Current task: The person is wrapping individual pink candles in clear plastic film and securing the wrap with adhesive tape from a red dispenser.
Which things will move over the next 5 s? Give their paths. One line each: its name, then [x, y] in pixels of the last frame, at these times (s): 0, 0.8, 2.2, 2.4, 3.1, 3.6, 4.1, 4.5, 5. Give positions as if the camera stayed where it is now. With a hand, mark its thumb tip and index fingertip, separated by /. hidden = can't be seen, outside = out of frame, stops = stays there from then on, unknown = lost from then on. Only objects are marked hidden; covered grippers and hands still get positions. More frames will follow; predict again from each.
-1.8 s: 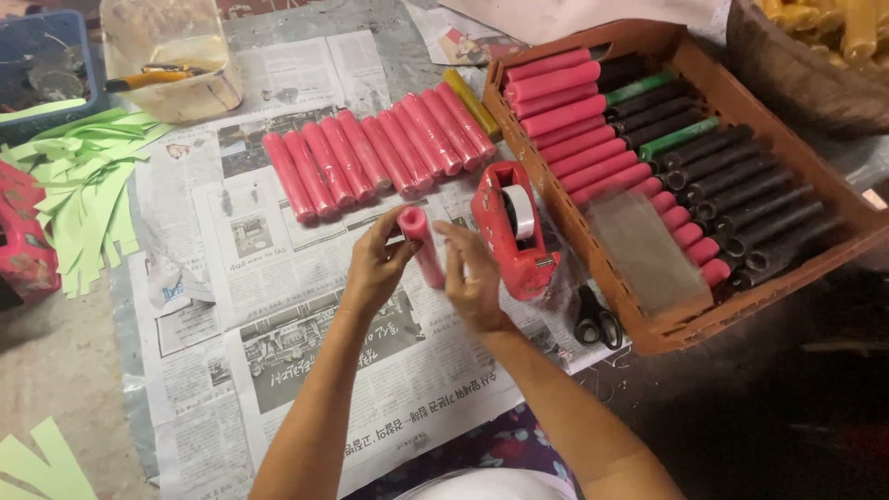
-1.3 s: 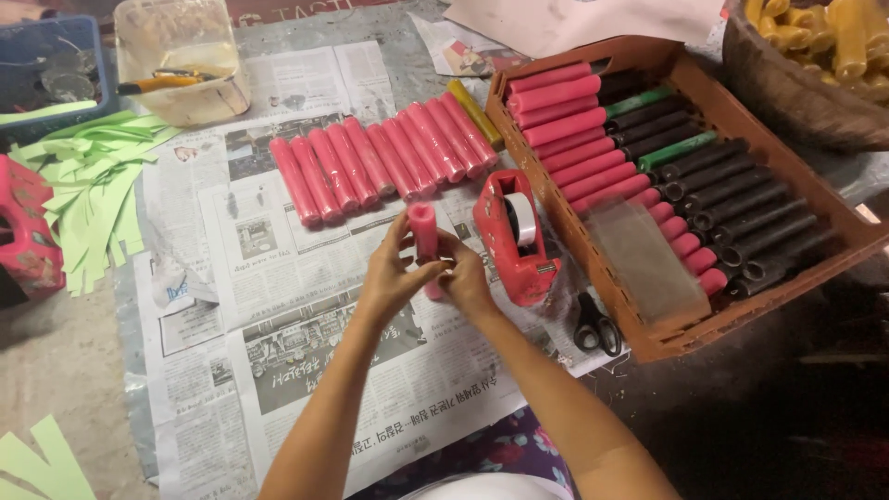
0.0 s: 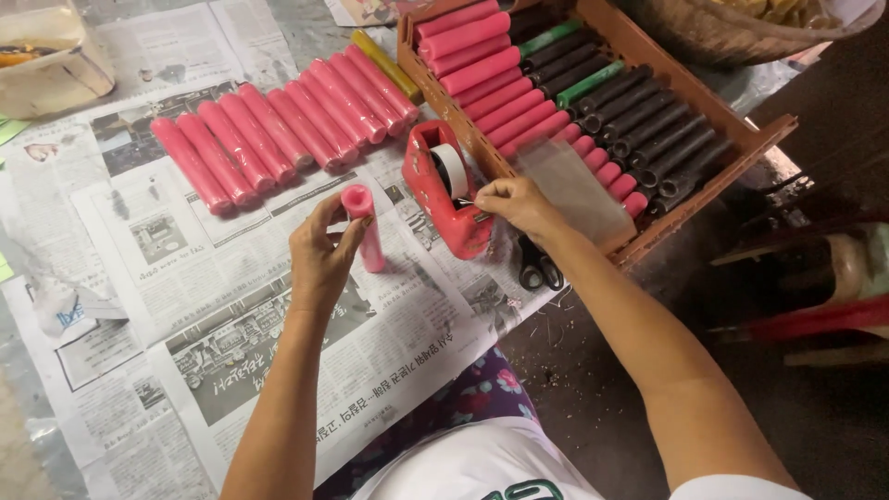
left hand: [367, 217]/[349, 195] [364, 204]/[347, 175] [372, 228]/[360, 196] [374, 232]/[354, 197] [376, 238]/[357, 200] [372, 232]/[346, 200] [370, 218]/[339, 187] [382, 218]/[351, 188] [370, 212]/[353, 184]
right hand: [476, 204]/[475, 199] [469, 265]/[472, 267] [352, 197]/[357, 180] [351, 195]/[357, 176] [484, 189]/[485, 191] [498, 228]/[502, 231] [455, 250]/[451, 249] [371, 192]/[361, 199] [358, 193]/[356, 190]

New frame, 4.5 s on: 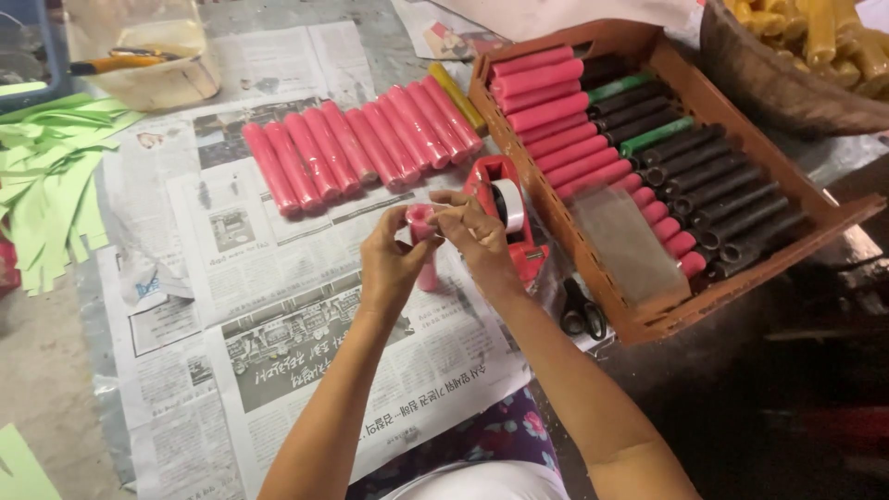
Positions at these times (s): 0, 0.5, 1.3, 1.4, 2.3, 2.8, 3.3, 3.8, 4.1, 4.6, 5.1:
pink candle in clear wrap: [422, 246] [422, 248] [442, 250] [442, 250] [417, 242] [397, 149] [421, 124] stops
clear plastic film sheet: hidden hidden hidden hidden hidden hidden hidden [630, 243] [627, 244] [631, 229] [629, 220]
left hand: [440, 240]/[417, 207] [431, 232]/[420, 204] [452, 262]/[415, 206] [445, 263]/[435, 215] [439, 211]/[415, 195] [394, 272]/[362, 245] [388, 273]/[362, 248] [392, 272]/[368, 248] stops
right hand: [440, 215]/[429, 220] [426, 214]/[424, 210] [427, 219]/[415, 215] [425, 226]/[409, 219] [411, 273]/[409, 247] [386, 200]/[405, 169] [431, 148]/[420, 133] [646, 223]/[658, 229] [634, 227]/[657, 221] [654, 222]/[661, 205] [660, 201]/[665, 203]

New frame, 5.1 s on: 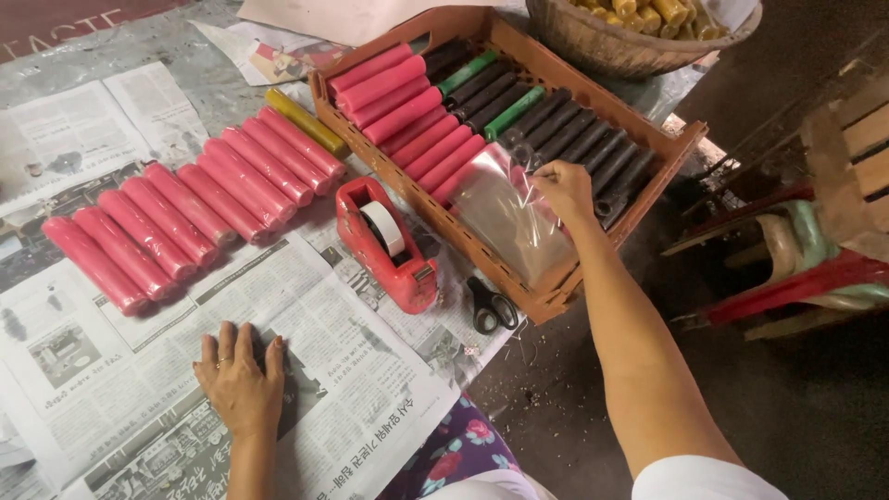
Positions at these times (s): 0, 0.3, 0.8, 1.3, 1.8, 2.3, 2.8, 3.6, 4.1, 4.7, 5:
pink candle: [403, 115] [403, 115] [403, 115] [403, 115] [403, 115] [411, 123] [389, 71] [230, 357] [247, 369] stops
clear plastic film sheet: [508, 203] [509, 145] [251, 300] [277, 337] [281, 348] [281, 348] [281, 348] [281, 348] [281, 348] [281, 348] [278, 356]
left hand: [277, 342]/[247, 328] [277, 340]/[247, 325] [239, 309]/[230, 279] [272, 368]/[271, 362] [273, 359]/[274, 353] [276, 363]/[272, 353] [271, 357]/[270, 352] [269, 370]/[274, 370] [267, 375]/[273, 385] [270, 376]/[274, 384] [262, 381]/[270, 386]
right hand: [528, 180]/[533, 180] [526, 164]/[519, 164] [254, 300]/[256, 302] [311, 337]/[312, 344] [343, 147]/[332, 142] [426, 137]/[409, 117] [392, 84]/[391, 73] [269, 358]/[245, 347] [293, 355]/[264, 348] [289, 358]/[258, 352] [290, 355]/[257, 352]

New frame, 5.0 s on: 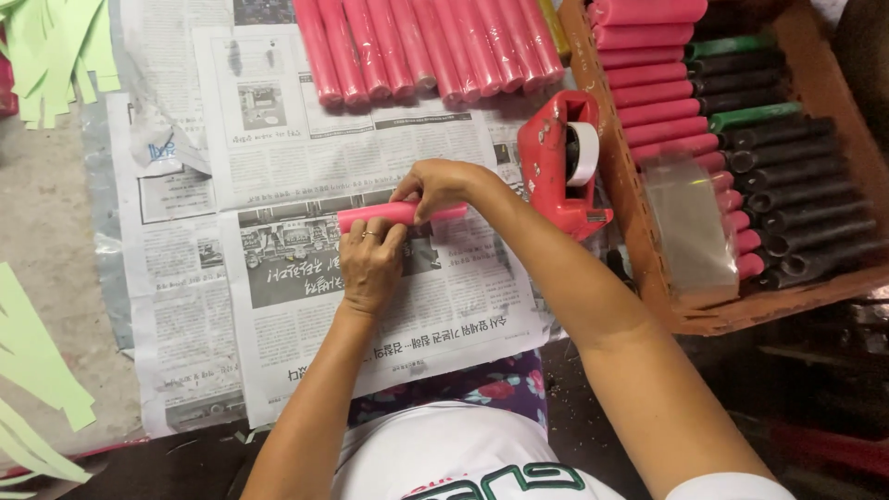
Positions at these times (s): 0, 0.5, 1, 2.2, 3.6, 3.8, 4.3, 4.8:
pink candle: [382, 217] [390, 214] [402, 206] [422, 206] [405, 204] [408, 203] [402, 208] [397, 208]
clear plastic film sheet: [394, 219] [392, 216] [405, 208] [420, 206] [412, 204] [415, 203] [405, 210] [395, 211]
left hand: [396, 230]/[400, 239] [400, 221]/[399, 232] [396, 212]/[392, 200] [403, 220]/[400, 207] [391, 210]/[397, 198] [391, 209]/[397, 199] [395, 210]/[395, 199] [407, 183]/[398, 165]
right hand: [419, 224]/[391, 204] [419, 222]/[394, 203] [436, 215]/[429, 192] [600, 208]/[599, 209] [422, 201]/[428, 174] [411, 204]/[409, 200] [418, 218]/[415, 197] [419, 214]/[415, 196]

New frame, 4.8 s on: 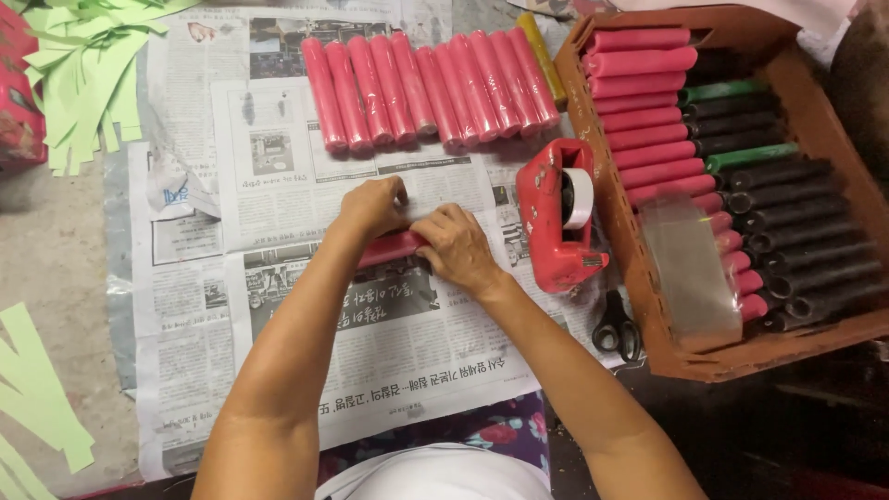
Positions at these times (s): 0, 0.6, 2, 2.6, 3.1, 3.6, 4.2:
pink candle: [399, 244] [407, 237] [435, 229] [429, 226] [425, 232] [423, 228] [440, 218]
clear plastic film sheet: [399, 244] [407, 237] [435, 229] [429, 226] [425, 232] [423, 228] [440, 218]
left hand: [409, 220]/[401, 202] [401, 254]/[402, 207] [410, 243]/[419, 228] [407, 243]/[413, 224] [404, 252]/[415, 242] [387, 255]/[405, 232] [407, 258]/[418, 220]
right hand: [419, 251]/[415, 233] [415, 249]/[416, 235] [594, 249]/[592, 245] [550, 301]/[549, 303] [421, 229]/[426, 239] [419, 241]/[431, 245] [432, 211]/[435, 224]

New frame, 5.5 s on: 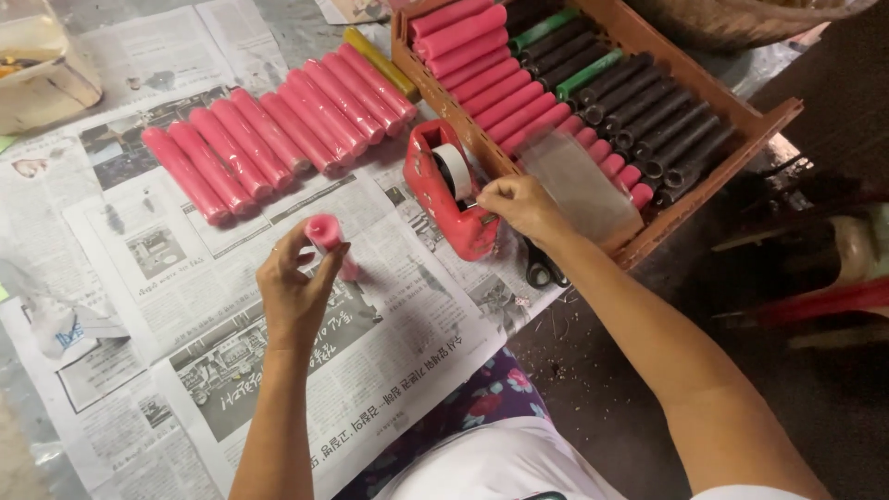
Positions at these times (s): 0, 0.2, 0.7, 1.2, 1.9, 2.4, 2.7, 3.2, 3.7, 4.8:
pink candle: [332, 246] [329, 245] [322, 240] [314, 242] [332, 234] [348, 245] [323, 243] [333, 249] [341, 248] [327, 245]
clear plastic film sheet: [332, 246] [329, 245] [322, 240] [314, 242] [332, 234] [348, 245] [323, 243] [333, 249] [341, 248] [327, 245]
left hand: [350, 245]/[319, 221] [345, 240]/[315, 216] [336, 226]/[303, 203] [323, 227]/[297, 193] [353, 236]/[333, 206] [365, 261]/[334, 210] [335, 243]/[315, 223] [354, 249]/[324, 214] [359, 248]/[331, 217] [349, 234]/[320, 199]
right hand: [480, 205]/[481, 207] [508, 238]/[508, 237] [429, 258]/[422, 251] [312, 201]/[299, 207] [315, 212]/[325, 184] [328, 225]/[308, 205] [355, 253]/[343, 228] [370, 244]/[366, 211] [480, 204]/[482, 206] [335, 202]/[324, 214]

